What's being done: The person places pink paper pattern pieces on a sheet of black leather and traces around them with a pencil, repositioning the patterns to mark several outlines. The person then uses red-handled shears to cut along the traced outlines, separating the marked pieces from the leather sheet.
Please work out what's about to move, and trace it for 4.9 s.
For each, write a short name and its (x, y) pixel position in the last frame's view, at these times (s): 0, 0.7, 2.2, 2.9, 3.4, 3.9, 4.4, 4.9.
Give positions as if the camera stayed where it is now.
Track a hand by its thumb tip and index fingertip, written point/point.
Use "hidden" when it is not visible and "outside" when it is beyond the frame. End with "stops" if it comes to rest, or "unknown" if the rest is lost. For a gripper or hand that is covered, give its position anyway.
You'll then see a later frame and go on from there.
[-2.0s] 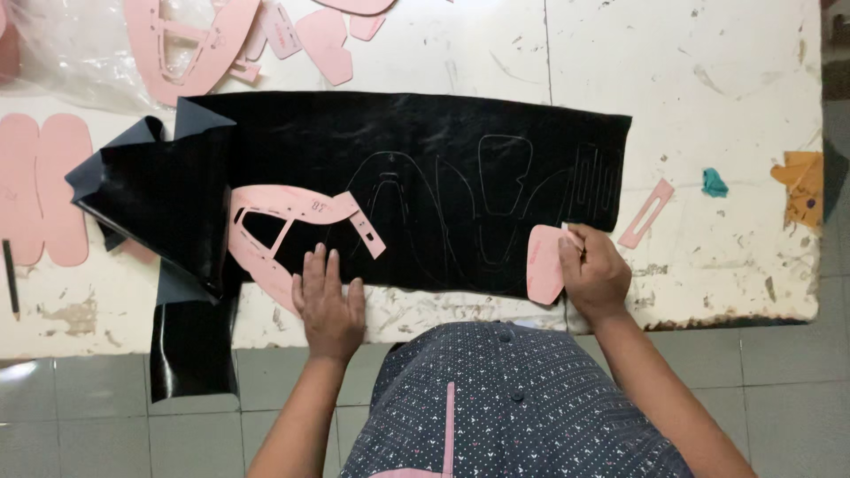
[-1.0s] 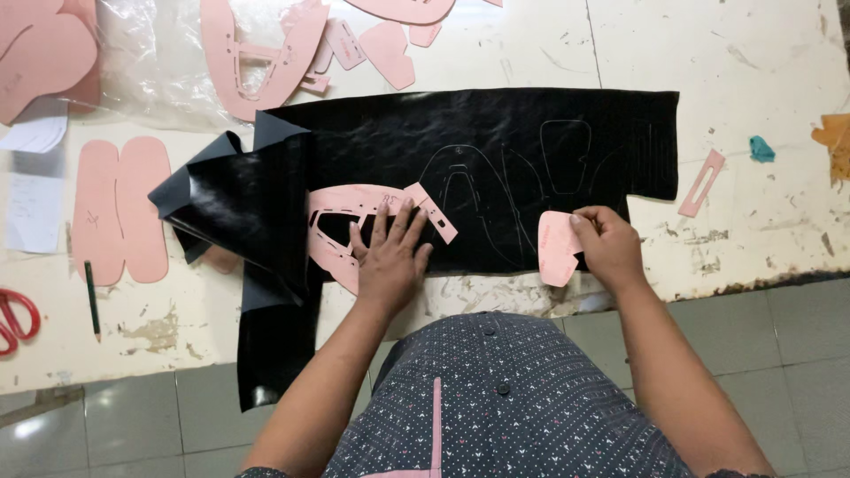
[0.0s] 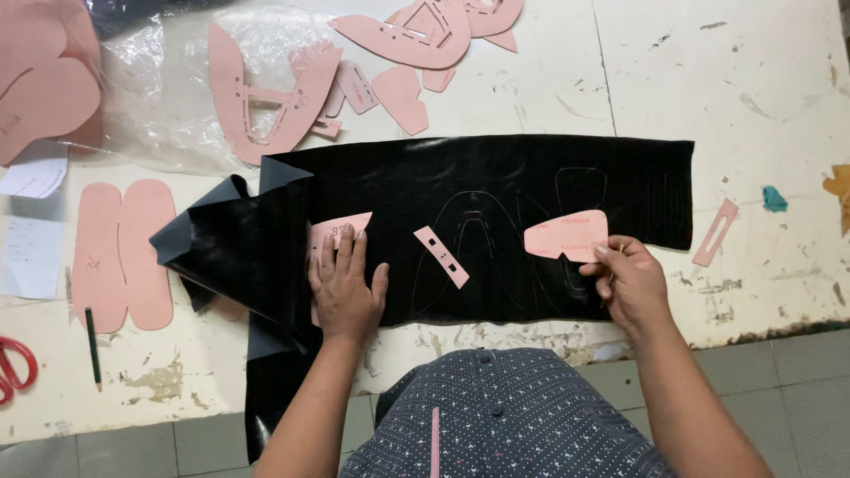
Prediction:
small notched pink pattern piece: (567, 236) (536, 249) (512, 167) (518, 155) (518, 158) (518, 157) (520, 171) (506, 185)
large U-shaped pink pattern marked 38: (321, 247) (320, 248) (321, 265) stops
thin yellowish marking pencil: (616, 259) hidden hidden hidden hidden hidden hidden (543, 192)
left hand: (384, 269)/(358, 235) (383, 270)/(358, 237) (476, 171)/(469, 156) (492, 182)/(499, 145) (485, 179)/(495, 152) (484, 176)/(486, 143) (475, 171)/(482, 141) (445, 246)/(437, 215)
right hand: (604, 247)/(603, 242) (567, 244)/(567, 239) (518, 259)/(515, 225) (566, 247)/(572, 235) (566, 247)/(574, 236) (562, 219)/(568, 204) (533, 179)/(548, 172) (515, 206)/(541, 168)

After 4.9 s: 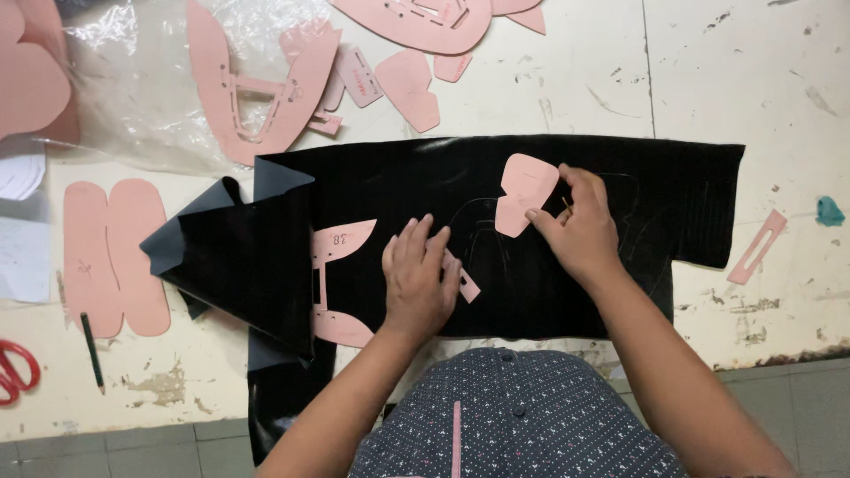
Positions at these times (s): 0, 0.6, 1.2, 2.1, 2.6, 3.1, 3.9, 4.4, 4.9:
small notched pink pattern piece: (525, 193) (510, 213) (390, 300) stops
pink strip pattern with two holes: (462, 279) (469, 368) stops
left hand: (455, 265)/(447, 231) (398, 332)/(391, 306) (377, 341)/(373, 315) (376, 337)/(369, 302) (381, 339)/(372, 306) (377, 337)/(370, 306) (376, 338)/(370, 309) (376, 336)/(372, 307) (373, 343)/(380, 317)
right hand: (535, 218)/(566, 175) (522, 208)/(537, 193) (414, 286)/(415, 269) (418, 330)/(416, 291) (422, 300)/(412, 264) (407, 322)/(409, 263) (411, 329)/(418, 261) (411, 331)/(414, 268) (407, 333)/(409, 272)

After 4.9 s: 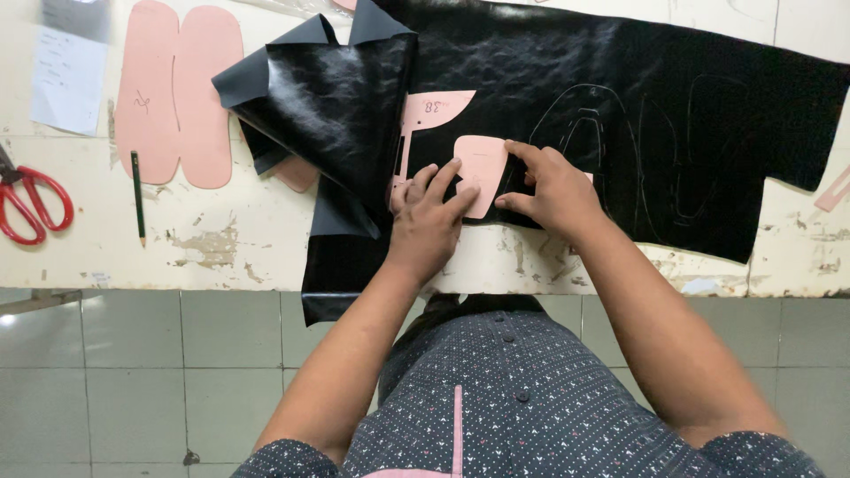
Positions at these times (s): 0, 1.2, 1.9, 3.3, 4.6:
thin yellowish marking pencil: hidden (453, 206) hidden (478, 221) hidden
left hand: (459, 215)/(471, 188) (491, 243)/(483, 218) (484, 230)/(477, 196) (453, 205)/(473, 199) (466, 208)/(467, 202)
right hand: (497, 209)/(509, 144) (449, 195)/(454, 196) (443, 148)/(449, 146) (491, 226)/(495, 218) (552, 237)/(544, 222)

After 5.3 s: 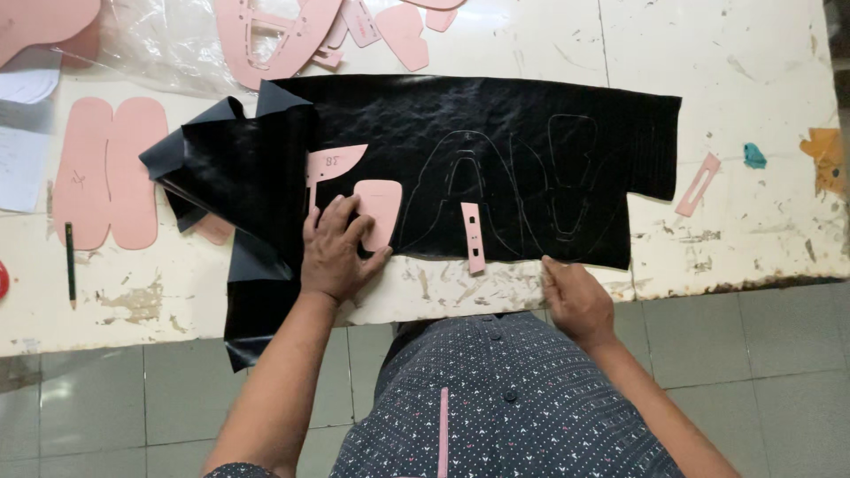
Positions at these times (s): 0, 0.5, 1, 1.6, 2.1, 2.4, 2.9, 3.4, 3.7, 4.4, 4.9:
small notched pink pattern piece: (379, 212) (360, 196) (382, 221) (380, 160) (395, 152) (390, 140) (397, 137) (426, 137) (418, 138) (403, 138) (403, 137)
thin yellowish marking pencil: hidden hidden hidden (554, 255) (554, 255) (553, 254) (553, 255) (553, 256) (513, 236) (415, 185) (417, 185)
left hand: (385, 252)/(370, 223) (359, 233)/(345, 201) (383, 245)/(360, 214) (365, 173)/(359, 154) (365, 150)/(370, 143) (366, 134)/(379, 119) (378, 169)/(383, 134) (412, 171)/(419, 139) (375, 151)/(393, 143) (383, 174)/(383, 136) (381, 173)/(379, 134)
right hand: (543, 275)/(544, 257) (544, 274)/(545, 260) (547, 272)/(547, 264) (548, 266)/(549, 256) (549, 263)/(550, 257) (549, 265)/(551, 257) (550, 265)/(550, 258) (550, 264)/(550, 258) (507, 234)/(509, 224) (412, 198)/(410, 170) (417, 205)/(410, 170)

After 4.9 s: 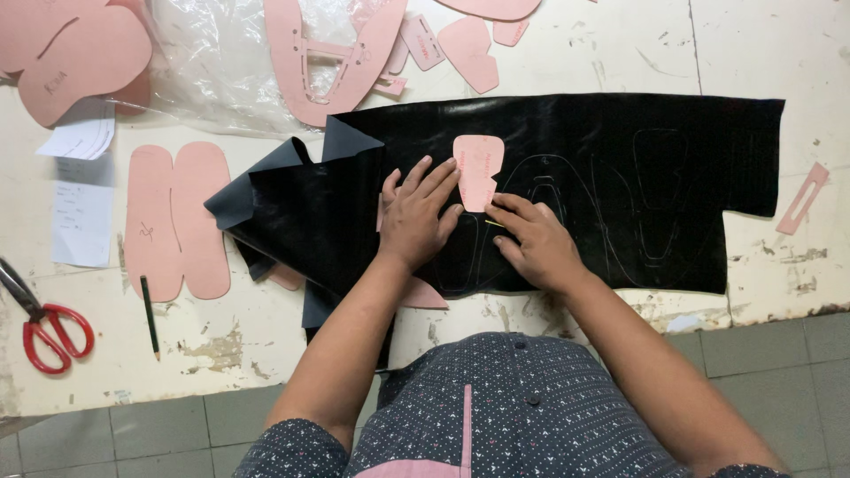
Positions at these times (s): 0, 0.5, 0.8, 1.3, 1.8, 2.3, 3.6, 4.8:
thin yellowish marking pencil: (498, 223) (499, 219) (495, 211) (518, 226) (717, 269) (731, 249) (651, 174) (481, 223)
left hand: (458, 211)/(456, 171) (461, 210)/(458, 169) (447, 201)/(456, 170) (463, 208)/(455, 170) (466, 206)/(462, 170) (485, 287)/(481, 246) (453, 323)/(442, 291) (449, 328)/(442, 295)
right hand: (498, 244)/(489, 207) (498, 242)/(495, 197) (498, 243)/(488, 195) (514, 242)/(516, 209) (704, 270)/(692, 257) (734, 236)/(706, 234) (630, 177)/(628, 170) (467, 228)/(466, 223)

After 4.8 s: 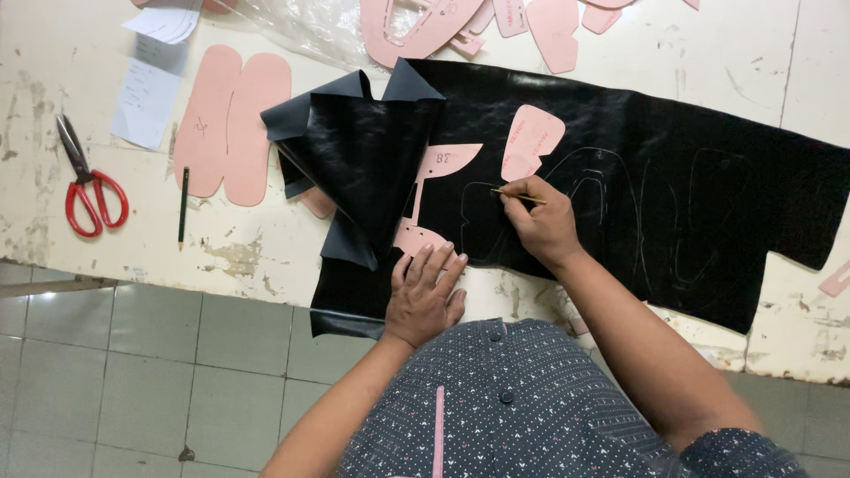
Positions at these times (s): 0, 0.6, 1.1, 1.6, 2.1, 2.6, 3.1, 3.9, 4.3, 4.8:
small notched pink pattern piece: (530, 142) (530, 142) (530, 142) (530, 142) (530, 142) (530, 142) (530, 142) (530, 142) (530, 142) (528, 99)
pink strip pattern with two holes: (572, 316) (572, 316) (592, 312) (753, 289) (746, 291) (756, 292) (782, 281) (576, 235) stops
thin yellowish marking pencil: (521, 197) (663, 283) hidden hidden hidden hidden hidden hidden hidden hidden
left hand: (460, 292)/(462, 258) (462, 291)/(461, 257) (464, 294)/(465, 259) (464, 295)/(466, 260) (465, 295)/(465, 258) (467, 294)/(467, 257) (463, 296)/(463, 259) (462, 295)/(460, 258) (483, 292)/(486, 254) (521, 175)/(516, 125)
right hand: (506, 198)/(506, 192) (653, 292)/(651, 277) (630, 335)/(645, 329) (800, 322)/(809, 321) (793, 323)/(802, 322) (794, 322)/(800, 321) (800, 309)/(802, 308) (585, 261)/(590, 260) (580, 278)/(592, 243) (577, 281)/(588, 245)

